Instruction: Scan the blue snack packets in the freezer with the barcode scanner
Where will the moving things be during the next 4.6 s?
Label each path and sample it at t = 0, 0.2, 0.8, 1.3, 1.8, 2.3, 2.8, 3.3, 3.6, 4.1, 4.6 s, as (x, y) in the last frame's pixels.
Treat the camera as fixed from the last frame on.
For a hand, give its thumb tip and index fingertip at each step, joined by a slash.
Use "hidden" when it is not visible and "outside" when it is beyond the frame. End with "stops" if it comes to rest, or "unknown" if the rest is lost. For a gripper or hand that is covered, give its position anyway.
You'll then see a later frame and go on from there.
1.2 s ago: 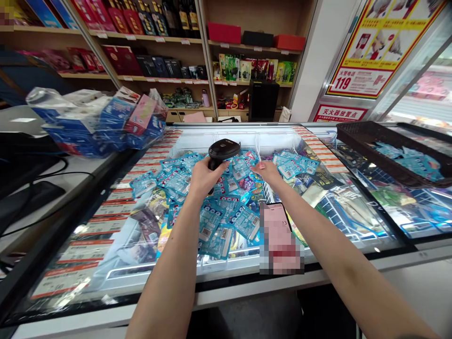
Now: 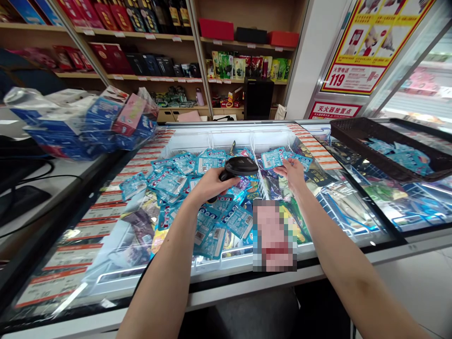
black barcode scanner: (239, 168) (239, 167) (237, 165) (217, 149) (212, 150) (204, 149) (203, 150) (220, 159) (229, 165) (231, 166) (227, 163)
blue snack packet: (273, 159) (272, 159) (276, 158) (286, 159) (280, 159) (280, 159) hidden hidden hidden hidden hidden
blue snack packet: hidden hidden hidden hidden hidden (231, 164) (239, 165) (270, 158) (271, 157) (270, 157) (279, 163)
left hand: (239, 180)/(230, 187) (240, 180)/(230, 186) (238, 178)/(231, 183) (222, 164)/(216, 170) (217, 164)/(212, 169) (210, 163)/(205, 169) (209, 164)/(205, 170) (222, 171)/(215, 179) (231, 177)/(223, 183) (233, 179)/(224, 185) (230, 175)/(222, 181)
right hand: (282, 158)/(288, 160) (282, 159)/(288, 160) (287, 158)/(292, 159) (290, 162)/(299, 158) (267, 165)/(263, 163) (239, 164)/(235, 159) (246, 161)/(248, 160) (277, 162)/(283, 163) (278, 160)/(285, 164) (278, 161)/(283, 164) (286, 163)/(289, 159)

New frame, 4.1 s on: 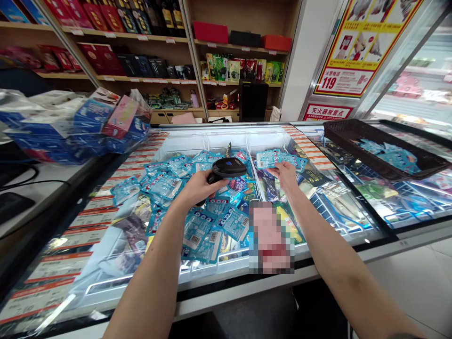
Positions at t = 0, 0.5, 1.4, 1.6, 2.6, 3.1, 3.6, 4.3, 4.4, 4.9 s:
black barcode scanner: (227, 169) (223, 166) (198, 154) (198, 157) (218, 167) (223, 171) (222, 170) (211, 161) (209, 159) (189, 154)
blue snack packet: (266, 159) (274, 165) (273, 162) (273, 162) hidden hidden hidden hidden hidden hidden
blue snack packet: (235, 224) (235, 224) (235, 224) (235, 224) (250, 170) (256, 166) (259, 165) (276, 163) stops
left hand: (229, 182)/(220, 187) (226, 178)/(218, 184) (204, 167)/(199, 174) (203, 170)/(198, 176) (220, 180)/(213, 184) (225, 184)/(216, 190) (224, 182)/(215, 188) (215, 175)/(208, 181) (213, 173)/(206, 180) (198, 168)/(193, 175)
right hand: (274, 163)/(279, 165) (282, 165)/(285, 160) (250, 181)/(249, 183) (232, 204)/(236, 202) (259, 169)/(264, 163) (264, 167)/(268, 163) (268, 166)/(271, 160) (274, 170)/(285, 161) (279, 170)/(288, 160) (243, 170)/(243, 173)

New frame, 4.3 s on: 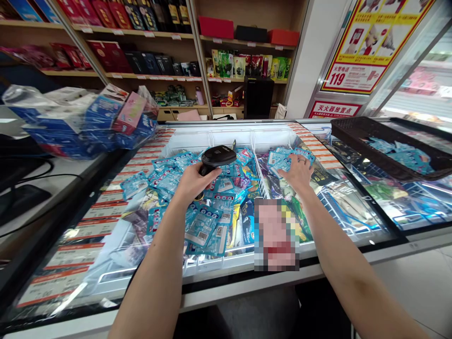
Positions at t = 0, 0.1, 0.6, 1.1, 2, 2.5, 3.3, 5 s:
black barcode scanner: (218, 157) (215, 156) (196, 150) (198, 150) (235, 169) (236, 170) (220, 157) (205, 152)
blue snack packet: hidden hidden (217, 167) (235, 165) (265, 163) (264, 163) (281, 157) (280, 156)
left hand: (221, 171)/(214, 178) (219, 170)/(212, 176) (204, 164)/(199, 171) (205, 164)/(200, 172) (237, 182)/(229, 184) (238, 182)/(230, 184) (224, 171)/(216, 177) (210, 166)/(205, 172)
right hand: (280, 168)/(290, 159) (284, 168)/(293, 158) (248, 167)/(248, 170) unknown

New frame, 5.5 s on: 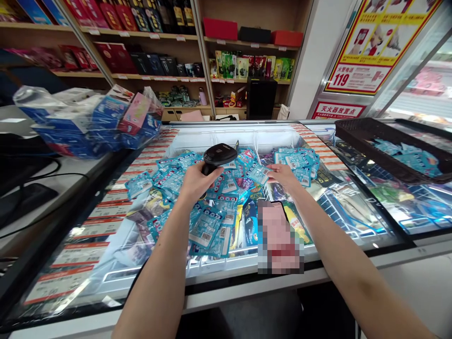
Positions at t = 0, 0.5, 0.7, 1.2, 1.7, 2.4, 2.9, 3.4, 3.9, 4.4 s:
black barcode scanner: (219, 155) (224, 160) (226, 160) (230, 164) (234, 166) (213, 153) (203, 151) (205, 151) (206, 152) (213, 154)
blue snack packet: (258, 173) (270, 163) (270, 162) (270, 159) (268, 155) (294, 156) (288, 157) stops
blue snack packet: hidden hidden hidden hidden hidden (227, 163) (227, 163) (227, 163) (227, 163) (254, 169)
left hand: (221, 171)/(215, 177) (228, 172)/(220, 178) (230, 174)/(221, 179) (233, 178)/(225, 181) (236, 180)/(228, 183) (218, 167)/(212, 174) (210, 164)/(206, 172) (212, 164)/(207, 172) (214, 165)/(208, 172) (218, 168)/(212, 173)
right hand: (266, 174)/(266, 169) (275, 169)/(278, 168) (275, 170)/(279, 163) (273, 172)/(277, 163) (267, 169)/(271, 161) (297, 163)/(302, 154) (290, 167)/(290, 162) (248, 184)/(242, 171) (254, 174)/(258, 171) (256, 175)/(263, 163)

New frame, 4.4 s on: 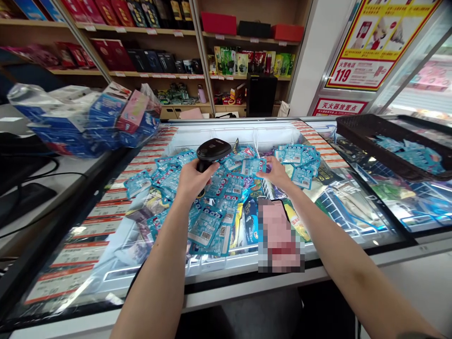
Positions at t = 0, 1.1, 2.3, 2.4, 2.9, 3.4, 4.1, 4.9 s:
black barcode scanner: (212, 152) (231, 164) (213, 151) (213, 151) (205, 149) (207, 151) (219, 156) (236, 163)
blue snack packet: (254, 167) (271, 156) (287, 154) (287, 154) (287, 154) (287, 154) hidden hidden
blue snack packet: hidden hidden hidden hidden (243, 153) (248, 157) (261, 158) (270, 158)
left hand: (217, 166)/(212, 171) (233, 178)/(226, 182) (218, 166)/(212, 172) (217, 166)/(212, 172) (211, 163)/(207, 170) (213, 165)/(208, 171) (223, 170)/(216, 175) (239, 178)/(230, 182)
right hand: (257, 173)/(263, 160) (278, 155)/(280, 150) (294, 159)/(296, 152) (294, 161)/(292, 156) (254, 165)/(252, 153) (255, 159)/(259, 164) (260, 162)/(269, 152) (274, 159)/(276, 161)

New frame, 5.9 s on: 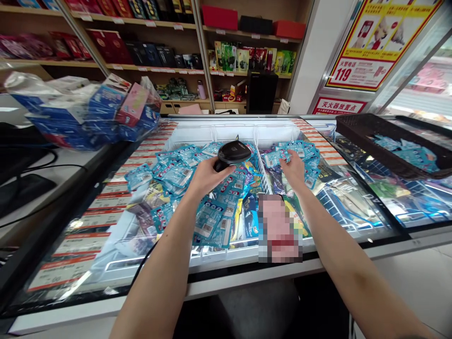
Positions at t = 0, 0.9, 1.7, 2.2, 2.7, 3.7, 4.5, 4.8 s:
black barcode scanner: (232, 153) (214, 148) (227, 160) (234, 166) (235, 166) (217, 152) (207, 148) (213, 151)
blue snack packet: hidden (234, 159) (259, 162) (263, 156) (263, 156) (282, 157) stops
blue snack packet: hidden hidden hidden hidden hidden (221, 181) (219, 181) (245, 173)
left hand: (235, 168)/(228, 171) (220, 162)/(213, 165) (228, 174)/(219, 178) (236, 178)/(227, 181) (237, 179)/(228, 182) (221, 166)/(215, 169) (212, 162)/(207, 169) (218, 165)/(211, 170)

